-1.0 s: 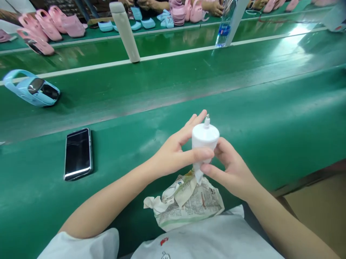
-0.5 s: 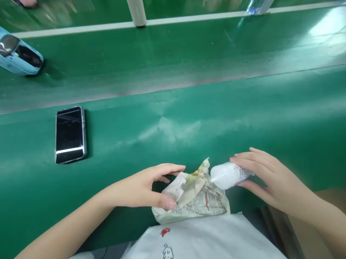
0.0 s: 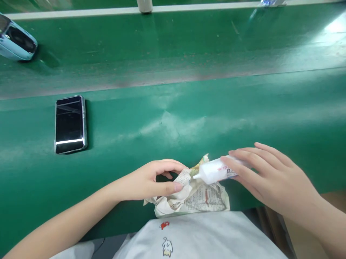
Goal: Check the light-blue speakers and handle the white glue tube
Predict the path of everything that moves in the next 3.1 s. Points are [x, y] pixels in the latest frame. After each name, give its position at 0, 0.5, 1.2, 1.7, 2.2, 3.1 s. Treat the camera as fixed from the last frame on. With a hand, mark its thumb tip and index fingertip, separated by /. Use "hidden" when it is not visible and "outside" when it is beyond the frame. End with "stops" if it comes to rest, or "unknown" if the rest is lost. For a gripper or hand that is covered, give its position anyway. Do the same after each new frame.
white glue tube: [222, 170] [225, 170] [226, 172] [226, 173] [228, 181] [247, 179]
crumpled newspaper: [192, 193] [197, 192] [198, 193] [202, 194] [200, 196] [200, 190]
left hand: [183, 188]/[192, 176] [189, 185]/[191, 185] [183, 189]/[195, 177] [183, 182]/[194, 183] [190, 177]/[194, 176] [183, 172]/[187, 174]
right hand: [239, 165]/[224, 162] [244, 171]/[226, 164] [250, 177]/[227, 166] [243, 177]/[227, 167] [244, 183]/[230, 176] [256, 185]/[247, 170]

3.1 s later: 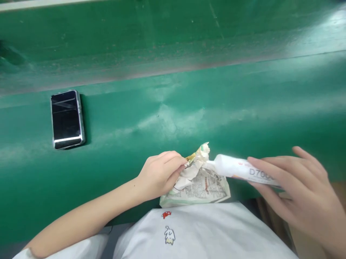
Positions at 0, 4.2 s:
white glue tube: [246, 171] [229, 94]
right hand: [254, 177]/[246, 162] [223, 83]/[222, 82]

